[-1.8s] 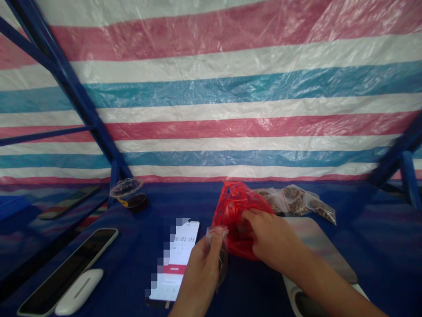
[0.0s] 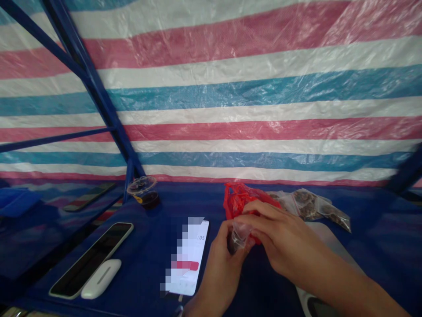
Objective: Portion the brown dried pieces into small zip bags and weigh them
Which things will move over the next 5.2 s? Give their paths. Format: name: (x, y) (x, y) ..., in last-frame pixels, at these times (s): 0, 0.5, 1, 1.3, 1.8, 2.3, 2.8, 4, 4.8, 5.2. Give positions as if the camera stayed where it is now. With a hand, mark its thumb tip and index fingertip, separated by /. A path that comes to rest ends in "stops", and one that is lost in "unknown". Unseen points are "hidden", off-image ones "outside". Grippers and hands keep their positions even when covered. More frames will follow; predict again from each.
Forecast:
small clear zip bag of brown pieces: (236, 240) (234, 237) (239, 263) (237, 261) (238, 264) (241, 264) (242, 260) (241, 244) (241, 261) (252, 271)
small clear plastic measuring cup: (241, 232) (257, 216) (257, 239) (260, 237) (263, 234) (261, 237) (256, 225) (257, 222) hidden hidden
left hand: (252, 235)/(247, 227) (247, 232)/(243, 231) (252, 234)/(252, 242) (246, 232)/(248, 237) (247, 234)/(247, 239) (251, 238)/(249, 243) (254, 244)/(250, 241) (252, 231)/(250, 230) (260, 245)/(252, 259) (275, 265)/(270, 261)
right hand: (260, 231)/(231, 227) (268, 219)/(251, 211) (267, 244)/(254, 240) (279, 248)/(257, 240) (279, 244)/(260, 237) (280, 248)/(255, 235) (272, 229)/(254, 225) (264, 222)/(251, 211) (255, 222)/(246, 223) (255, 212)/(250, 216)

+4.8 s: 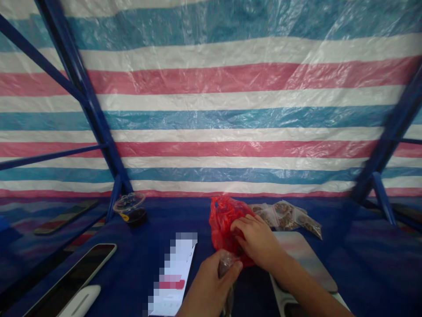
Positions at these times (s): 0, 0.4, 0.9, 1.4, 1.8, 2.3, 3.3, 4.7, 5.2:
small clear zip bag of brown pieces: (227, 276) (236, 283) (241, 287) (243, 282) (232, 278) (228, 285) (224, 283) (215, 289) (211, 289)
small clear plastic measuring cup: hidden hidden (236, 234) (238, 236) (247, 240) (242, 245) (246, 246) (243, 262) (241, 260)
left hand: (244, 257)/(237, 273) (255, 275)/(253, 272) (256, 293)/(252, 287) (253, 254)/(251, 273) (240, 249)/(243, 260) (234, 256)/(237, 269) (232, 254)/(232, 265) (222, 262)/(221, 269) (217, 258)/(216, 264)
right hand: (241, 235)/(233, 237) (240, 225)/(236, 230) (249, 236)/(239, 232) (243, 233)/(236, 229) (253, 238)/(243, 238) (247, 240)/(240, 236) (262, 259)/(243, 249) (257, 281)/(235, 266) (256, 277)/(234, 260)

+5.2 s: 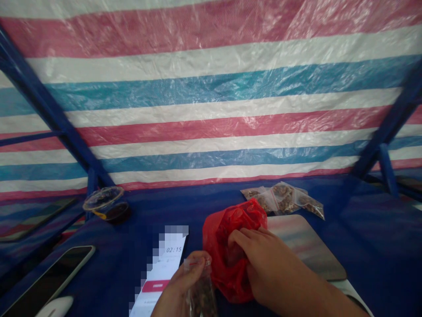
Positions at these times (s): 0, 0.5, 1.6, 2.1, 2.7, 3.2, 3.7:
small clear zip bag of brown pieces: (200, 289) (206, 283) (215, 260) (208, 252) (206, 267) (221, 267) (246, 259)
small clear plastic measuring cup: (235, 254) (237, 226) (198, 264) (237, 209) (338, 222) (328, 228) (328, 228)
left hand: (206, 254)/(207, 258) (211, 245)/(210, 250) (231, 256)/(223, 239) (213, 242)/(211, 236) (221, 247)/(215, 243) (238, 259)/(222, 238) (240, 249)/(235, 230)
right hand: (252, 269)/(228, 251) (248, 234)/(240, 233) (241, 267)/(194, 257) (251, 207)/(244, 194) (339, 222)/(328, 211) (329, 216)/(325, 202) (244, 282)/(239, 266)

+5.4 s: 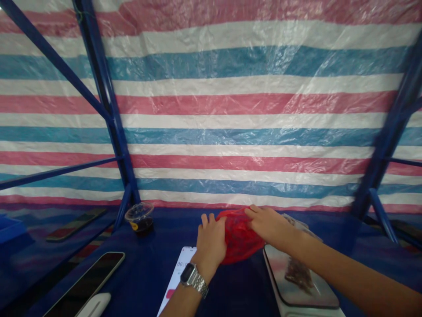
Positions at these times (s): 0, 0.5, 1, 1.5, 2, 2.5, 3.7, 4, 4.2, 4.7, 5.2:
red plastic bag: (239, 235) (237, 232) (235, 230) (238, 228) (228, 230) stops
small clear zip bag of brown pieces: (299, 274) (299, 274) (299, 274) (299, 274) (299, 274) (278, 257) (257, 263) (259, 265) (260, 264) (268, 262) (270, 272)
left hand: (218, 240)/(228, 223) (214, 244)/(223, 216) (210, 241)/(220, 214) (224, 231)/(228, 213) unknown
right hand: (254, 226)/(251, 232) (261, 227)/(258, 232) (260, 239)/(256, 238) (264, 215)/(252, 207) (306, 240)/(302, 241) (286, 241)/(285, 248) (257, 245)/(260, 232) (259, 246)/(263, 240) (261, 245)/(264, 236) (270, 243)/(271, 235) (273, 259)/(275, 242)

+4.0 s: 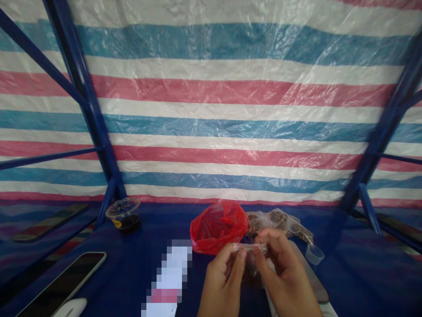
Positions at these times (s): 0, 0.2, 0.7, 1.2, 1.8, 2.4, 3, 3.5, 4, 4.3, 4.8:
small clear zip bag of brown pieces: (251, 264) (251, 264) (259, 261) (262, 271) (258, 280) (265, 280) (295, 214) (277, 224) stops
small clear plastic measuring cup: (315, 254) (315, 254) (315, 254) (315, 254) (315, 254) (315, 254) (315, 254) (315, 254) (322, 245) (324, 248) (327, 253)
left hand: (247, 248)/(255, 250) (250, 246)/(259, 250) (258, 245)/(264, 249) (259, 255)/(262, 264) (254, 264)/(258, 277) (258, 260)/(259, 277) (248, 256)/(259, 258) (242, 258)/(254, 265) (254, 269)/(262, 280) (263, 274)/(271, 272) (258, 268)/(269, 269)
right hand: (251, 245)/(255, 238) (253, 244)/(256, 234) (263, 242)/(263, 233) (265, 258)/(267, 240) (260, 265)/(262, 245) (272, 258)/(275, 247) (292, 200)/(297, 193) (268, 210)/(261, 208) (318, 251)/(308, 240) (311, 237)/(306, 225) (292, 216)/(289, 215)

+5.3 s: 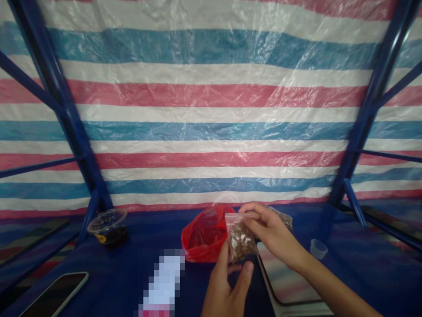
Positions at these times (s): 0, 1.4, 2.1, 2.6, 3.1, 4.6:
red plastic bag: (206, 234) (223, 248) (218, 245) stops
small clear zip bag of brown pieces: (241, 237) (226, 237) (217, 253) (227, 246) (224, 236) (219, 232)
left hand: (245, 261)/(235, 236) (227, 287)/(237, 281) (225, 239)/(229, 251) (226, 242)/(227, 258) (218, 232)/(223, 246) (212, 248)/(222, 255)
right hand: (240, 216)/(239, 215) (232, 225)/(230, 230) (223, 251)/(218, 261) (229, 234)/(230, 243) (232, 221)/(224, 228) (226, 225)/(220, 226)

